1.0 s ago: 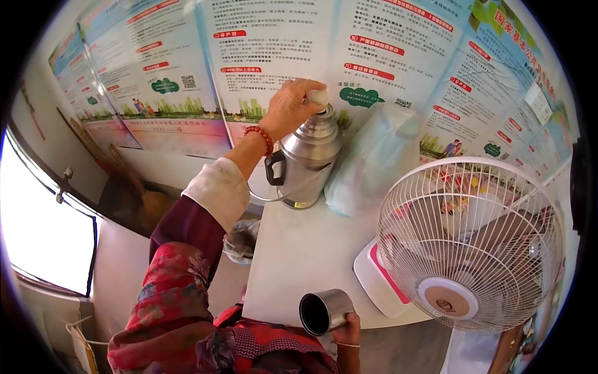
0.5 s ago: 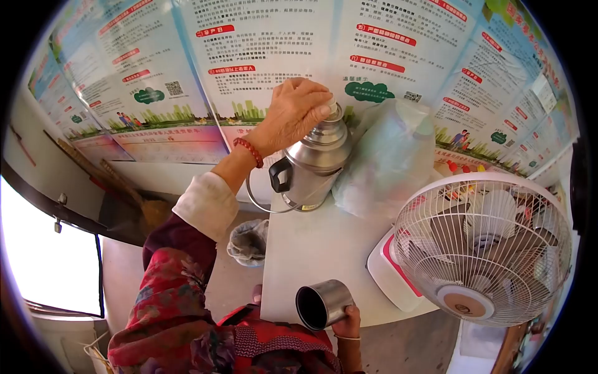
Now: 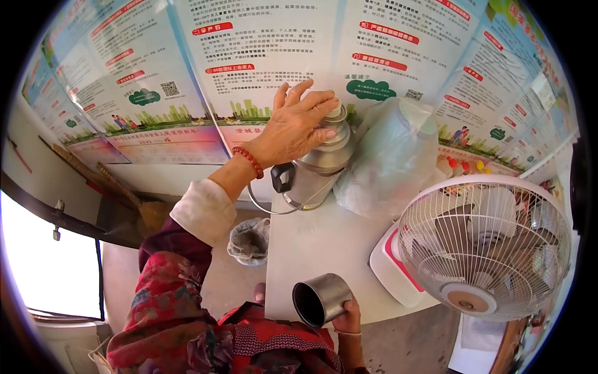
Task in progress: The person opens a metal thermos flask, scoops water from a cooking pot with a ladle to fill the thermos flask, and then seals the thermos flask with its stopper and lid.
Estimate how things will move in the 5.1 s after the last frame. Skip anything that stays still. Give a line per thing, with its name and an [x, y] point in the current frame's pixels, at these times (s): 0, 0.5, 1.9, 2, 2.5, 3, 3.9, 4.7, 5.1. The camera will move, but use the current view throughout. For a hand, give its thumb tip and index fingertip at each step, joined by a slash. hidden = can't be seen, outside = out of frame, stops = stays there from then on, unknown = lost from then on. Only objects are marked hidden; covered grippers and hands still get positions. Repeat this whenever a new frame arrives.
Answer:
steel cup-shaped thermos lid: [322, 299] [361, 201] [358, 83] [344, 97] [351, 94] [338, 90] [327, 115] stops
left hand: [334, 134]/[332, 102] [240, 157]/[238, 131] [196, 234]/[198, 225] [196, 234]/[198, 226] [195, 236]/[197, 227] [196, 237]/[197, 231] [270, 230]/[266, 200] [286, 314]/[288, 312] [361, 357]/[360, 357]
right hand: [349, 302]/[337, 281] [347, 237]/[397, 177] [328, 77]/[363, 47] [320, 88]/[352, 60] [324, 87]/[358, 60] [308, 88]/[344, 61] [313, 291]/[325, 281] [355, 367]/[359, 360] outside

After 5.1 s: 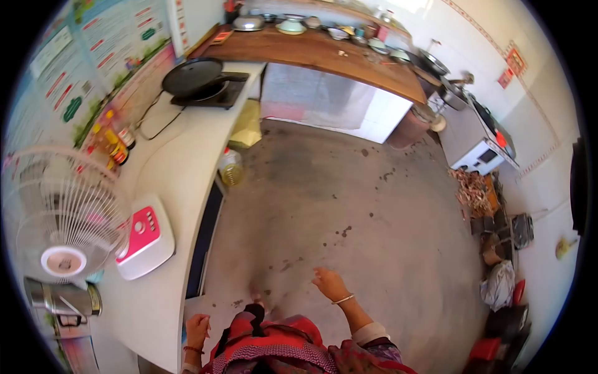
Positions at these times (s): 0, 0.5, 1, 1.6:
left hand: [207, 320]/[210, 319] [307, 241]/[311, 243] [361, 187]/[361, 193] [420, 134]/[419, 136]
right hand: [314, 280]/[314, 272] [349, 274]/[351, 269] [417, 216]/[419, 212] [433, 213]/[434, 216]

